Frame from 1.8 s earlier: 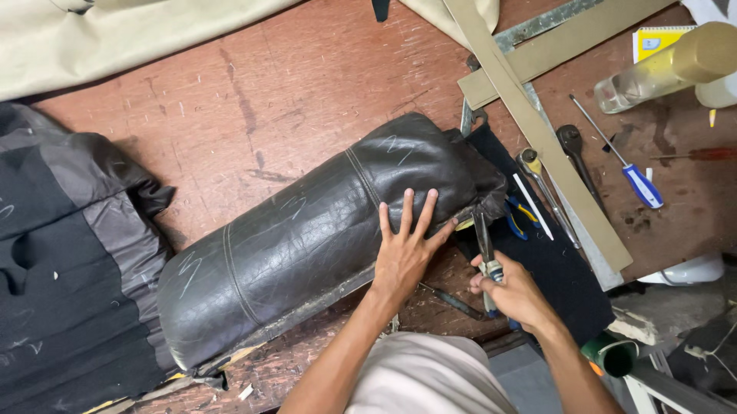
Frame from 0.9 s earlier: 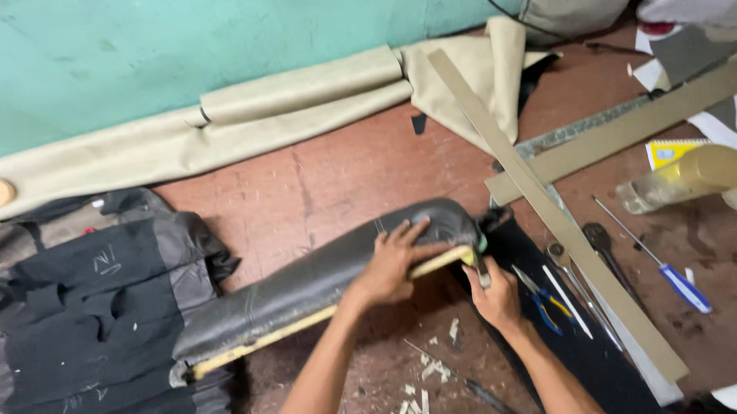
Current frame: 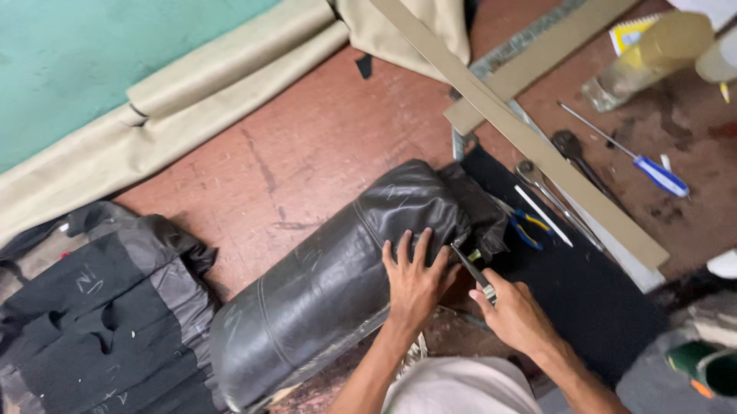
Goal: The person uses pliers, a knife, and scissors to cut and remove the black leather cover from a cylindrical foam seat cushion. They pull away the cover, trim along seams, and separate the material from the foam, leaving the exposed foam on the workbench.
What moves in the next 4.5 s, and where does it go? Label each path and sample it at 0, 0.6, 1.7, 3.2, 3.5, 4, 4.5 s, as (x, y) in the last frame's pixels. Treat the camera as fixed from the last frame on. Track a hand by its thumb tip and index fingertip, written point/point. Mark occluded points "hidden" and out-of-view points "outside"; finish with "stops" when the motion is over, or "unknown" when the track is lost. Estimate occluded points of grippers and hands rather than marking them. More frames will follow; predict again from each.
black leather-covered foam cushion: (343, 282) (361, 278) (360, 257) (363, 282) stops
blue and grey long-nose pliers: (484, 285) (487, 297) (481, 225) (503, 262) (499, 261) (526, 259) (494, 278)
left hand: (455, 269)/(445, 246) (454, 265)/(470, 257) (375, 297)/(389, 284) (455, 315)/(459, 298) (465, 313)/(466, 301) (465, 310)/(466, 302) (483, 308)/(478, 296)
right hand: (473, 293)/(483, 289) (494, 309)/(497, 293) (451, 243)/(460, 222) (478, 274)/(481, 259) (474, 272)/(477, 258) (504, 271)/(510, 255) (474, 295)/(475, 280)

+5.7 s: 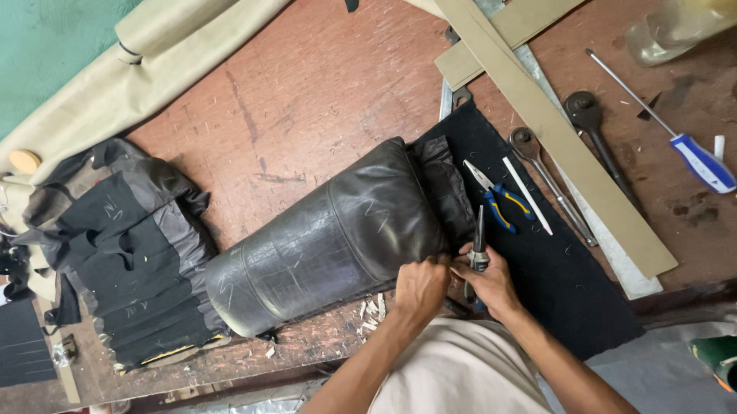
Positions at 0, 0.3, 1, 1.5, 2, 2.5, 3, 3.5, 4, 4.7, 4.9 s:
black leather-covered foam cushion: (336, 239) (336, 239) (333, 239) (335, 240) (333, 241) (335, 239) (333, 241) (336, 238) (322, 249) (286, 278) (279, 291)
blue and grey long-nose pliers: (479, 253) (481, 253) (469, 245) (476, 246) (472, 244) (472, 243) (470, 241) (460, 257) (458, 230) (433, 239) (403, 274)
left hand: (442, 271)/(441, 264) (451, 275)/(451, 263) (449, 268)/(436, 267) (442, 269)/(436, 262) (446, 276)/(447, 269) (431, 270)/(432, 270) (446, 270)/(447, 262) (424, 229)/(443, 202) (355, 256)/(358, 255) (294, 298)/(294, 288) (309, 303)/(309, 292)
right hand: (453, 262)/(458, 249) (455, 264)/(458, 252) (443, 256)/(450, 243) (451, 257)/(455, 245) (453, 259)/(454, 244) (449, 258)/(454, 246) (451, 260)/(454, 246) (439, 261)/(448, 242) (421, 255)/(453, 219) (406, 264)/(409, 236) (382, 290)/(381, 259)

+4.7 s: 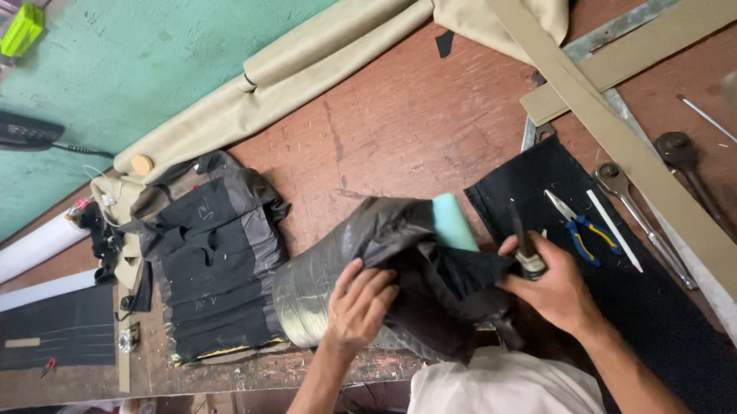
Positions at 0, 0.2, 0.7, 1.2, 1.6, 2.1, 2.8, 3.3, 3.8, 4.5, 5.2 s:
black leather-covered foam cushion: (380, 276) (379, 281) (384, 281) (397, 287) (418, 284) (410, 283) (403, 285) (411, 281) stops
blue and grey long-nose pliers: (529, 256) (507, 279) (505, 309) (542, 300) (568, 274) (570, 263) (506, 228) (537, 241) (527, 288) (560, 292) (592, 293)
left hand: (389, 294)/(392, 283) (403, 301)/(406, 289) (429, 303)/(463, 283) (505, 214)/(495, 192) (467, 207)/(469, 195) (446, 223)/(438, 220) (464, 203)/(464, 199) (484, 199)/(489, 201) (480, 203)/(466, 211) (444, 202)/(436, 197) (365, 262)/(360, 255)
right hand: (497, 280)/(502, 251) (481, 295)/(488, 261) (484, 312)/(488, 293) (517, 296)/(525, 289) (541, 273)/(557, 258) (538, 256)/(547, 250) (490, 234)/(482, 215) (521, 249)/(516, 227) (505, 290)/(505, 282) (553, 295)/(559, 279) (591, 312)/(600, 282)

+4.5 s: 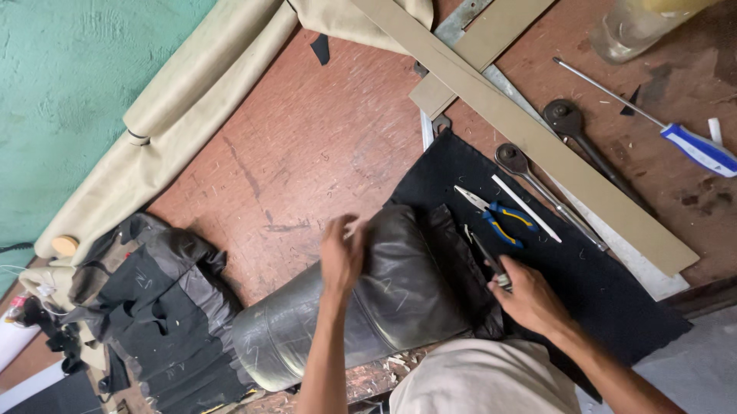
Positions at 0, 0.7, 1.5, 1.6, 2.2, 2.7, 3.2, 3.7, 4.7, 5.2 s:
black leather-covered foam cushion: (357, 299) (359, 296) (354, 295) (354, 295) (354, 295) (354, 295) (354, 295) (354, 295) (301, 307) (103, 370)
blue and grey long-nose pliers: (499, 276) (521, 276) (503, 288) stops
left hand: (362, 225)/(356, 219) (307, 301)/(301, 295) (309, 303)/(304, 296) (310, 302)/(305, 294) (309, 299)/(305, 290) (307, 298)/(304, 288) (304, 301)/(301, 290) (368, 304)/(362, 288) (254, 404)/(260, 397) outside
right hand: (492, 282)/(495, 263) (528, 291)/(528, 262) (516, 296)/(515, 272) (515, 296)/(515, 272) (519, 290)/(520, 265) (524, 286)/(526, 263) (520, 288)/(523, 264) (515, 286)/(519, 262) (511, 281)/(524, 251) unknown

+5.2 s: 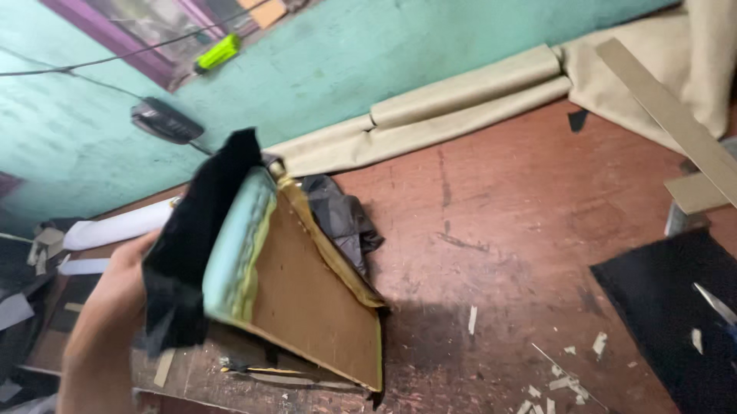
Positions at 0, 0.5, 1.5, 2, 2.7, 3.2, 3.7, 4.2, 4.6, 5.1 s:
black leather-covered foam cushion: (271, 270) (364, 177) (460, 229) (457, 244) (504, 216) (503, 212) (531, 222) (550, 226) (572, 234) (592, 243)
thin black-handled screwdriver: hidden hidden outside outside outside outside outside (652, 354) (604, 310) (603, 308)
left hand: (182, 255)/(184, 227) (297, 176)/(315, 127) (531, 294)/(530, 276) (510, 273)/(512, 271) (628, 248)/(624, 205) (526, 283)/(552, 252) (529, 272)/(547, 239) (559, 278)/(552, 249) (552, 284)/(546, 243) (550, 291)/(549, 246)

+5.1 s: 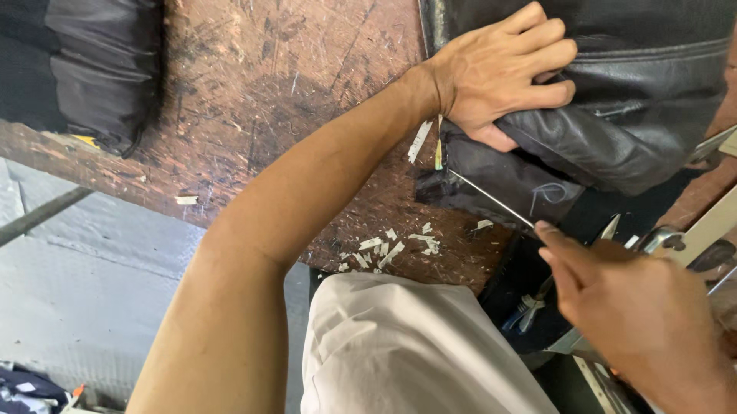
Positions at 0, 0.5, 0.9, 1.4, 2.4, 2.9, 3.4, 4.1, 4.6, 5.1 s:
black leather-covered foam cushion: (576, 80) (570, 63) (571, 68) (570, 76) (542, 42) (544, 13) (541, 40) (547, 50) (557, 33) outside
thin black-handled screwdriver: (532, 227) (547, 203) (542, 182) (538, 202) (518, 188) (514, 185) (667, 293) stops
green-handled knife: (712, 147) (712, 147) (712, 147) (712, 147) (712, 147) (712, 147) (712, 147) (712, 147) (682, 137) outside
left hand: (482, 136)/(552, 87) (482, 137)/(549, 84) (472, 134)/(546, 82) (479, 143)/(549, 81) (482, 148)/(514, 68) (483, 149)/(518, 73) (497, 147)/(537, 70) (504, 154)/(563, 74) (509, 149)/(553, 76) outside
right hand: (549, 268)/(545, 231) (568, 220)/(559, 203) (568, 203)/(557, 188) (559, 217)/(544, 194) (516, 193)/(548, 189) (513, 190)/(548, 187) (632, 294)/(637, 297) (651, 137)/(693, 150) (641, 128)/(676, 142) (722, 134)/outside

